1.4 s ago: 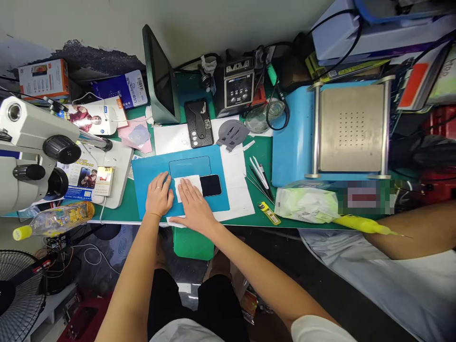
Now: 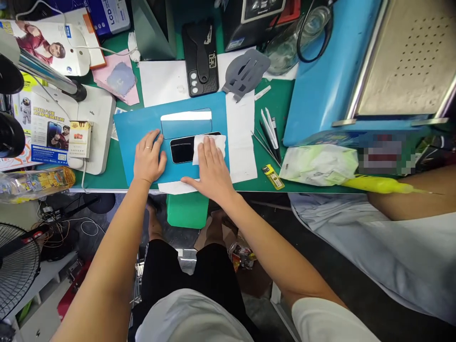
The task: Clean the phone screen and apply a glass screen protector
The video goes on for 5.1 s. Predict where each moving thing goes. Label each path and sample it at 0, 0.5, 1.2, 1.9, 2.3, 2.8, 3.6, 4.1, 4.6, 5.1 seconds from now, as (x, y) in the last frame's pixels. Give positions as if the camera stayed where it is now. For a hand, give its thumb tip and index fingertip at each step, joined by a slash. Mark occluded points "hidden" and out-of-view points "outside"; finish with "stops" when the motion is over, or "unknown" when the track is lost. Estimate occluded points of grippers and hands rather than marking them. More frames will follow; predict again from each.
white cleaning wipe: (209, 148) (192, 154) (208, 148) (183, 146) (201, 144) (211, 140) (200, 146) (203, 145) (246, 139) (248, 133)
clear glass screen protector: (187, 123) (187, 123) (187, 123) (187, 123) (187, 123) (187, 123) (187, 123) (187, 122) (187, 122) (203, 106)
left hand: (163, 152)/(164, 136) (163, 153)/(164, 137) (162, 152)/(163, 138) (163, 152)/(164, 137) (162, 155)/(165, 136) (162, 154)/(165, 135) (162, 151)/(162, 136) (179, 124)/(179, 110) (188, 128)/(186, 115) (198, 108)/(203, 107)
right hand: (179, 177)/(198, 143) (170, 185)/(181, 150) (182, 178)/(196, 142) (162, 176)/(171, 143) (173, 173)/(191, 136) (190, 169)/(204, 133) (191, 166)/(191, 144) (209, 159)/(189, 148) (237, 150)/(243, 125) (234, 164)/(255, 141)

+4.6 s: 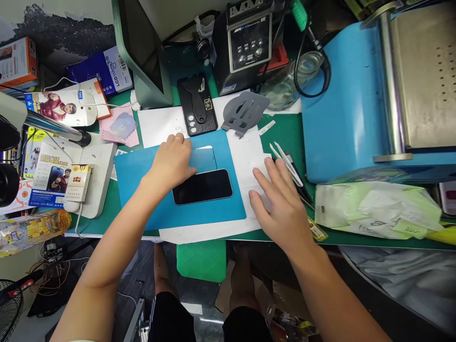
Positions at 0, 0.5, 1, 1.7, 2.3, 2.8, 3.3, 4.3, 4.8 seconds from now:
white cleaning wipe: (261, 181) (262, 171) stops
clear glass screen protector: (191, 161) (204, 147) (211, 187) (202, 190) (203, 190) (204, 190) (204, 190) (218, 220) (205, 190)
left hand: (191, 167)/(188, 154) (198, 151)/(204, 150) (209, 194)/(203, 191) (184, 209)/(178, 176) (183, 207)/(179, 180) (184, 208)/(180, 180) (185, 208)/(179, 180) (188, 225)/(192, 211) (191, 211)/(184, 181)
right hand: (252, 192)/(254, 166) (251, 211)/(273, 188) (208, 210)/(223, 177) (212, 203)/(201, 176) (213, 204)/(203, 175) (213, 205)/(203, 175) (214, 204)/(203, 175) (226, 205)/(206, 209) (220, 206)/(222, 169)

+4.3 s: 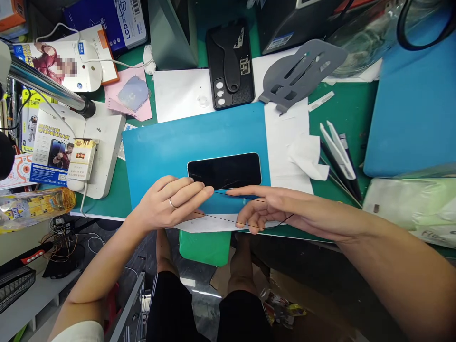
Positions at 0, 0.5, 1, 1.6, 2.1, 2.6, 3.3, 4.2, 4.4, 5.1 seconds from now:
clear glass screen protector: (242, 209) (227, 174) stops
left hand: (205, 213)/(213, 198) (208, 197)/(203, 162) (208, 197)/(202, 161) (206, 195)/(202, 162) (207, 195)/(202, 162) (207, 193)/(201, 163) stops
right hand: (258, 193)/(224, 196) (244, 193)/(254, 149) (242, 187)/(251, 147) stops

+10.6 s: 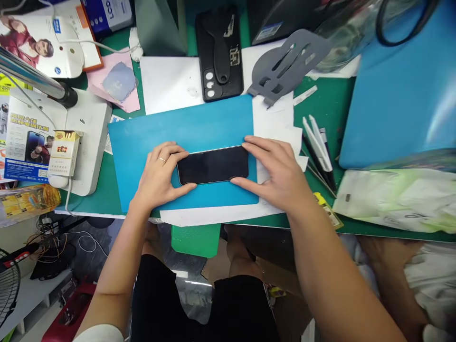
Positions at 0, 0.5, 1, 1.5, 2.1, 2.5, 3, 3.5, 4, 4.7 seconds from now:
white cleaning wipe: (294, 144) (294, 144) (294, 144) (294, 144) (294, 144) (285, 157) (189, 172) (229, 160) (244, 157) (212, 173)
left hand: (199, 184)/(191, 155) (197, 183)/(191, 154) (196, 182)/(191, 153) (197, 182)/(191, 154) (203, 192)/(187, 151) (203, 191)/(185, 152) (181, 171)/(183, 155) (200, 187)/(184, 153) (200, 186)/(185, 153) (197, 183)/(186, 154)
right hand: (231, 178)/(238, 142) (233, 177)/(238, 140) (232, 175)/(238, 142) (232, 178)/(240, 137) (276, 169)/(274, 145) (276, 156)/(261, 148) (164, 207)/(170, 176) (201, 207)/(211, 164) (206, 207)/(231, 161) (189, 225)/(196, 176)

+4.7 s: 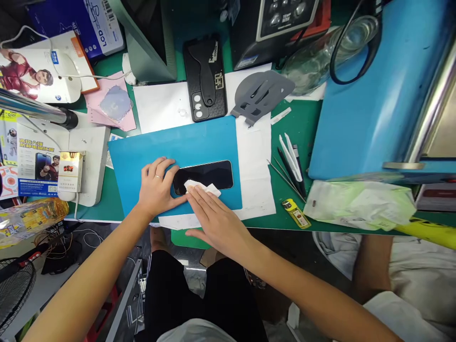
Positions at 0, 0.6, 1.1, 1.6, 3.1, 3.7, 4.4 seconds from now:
white cleaning wipe: (202, 190) (204, 189) (219, 186) (191, 178) (209, 187) (225, 166) (221, 161)
left hand: (191, 193)/(180, 168) (195, 206)/(180, 168) (196, 205)/(180, 167) (191, 203)/(179, 166) (185, 187)/(180, 166) stops
right hand: (185, 230)/(189, 192) (191, 231)/(190, 194) (202, 225)/(204, 189) (181, 218)/(176, 184) (192, 231)/(195, 192) (209, 206)/(217, 171) (211, 191)/(210, 167)

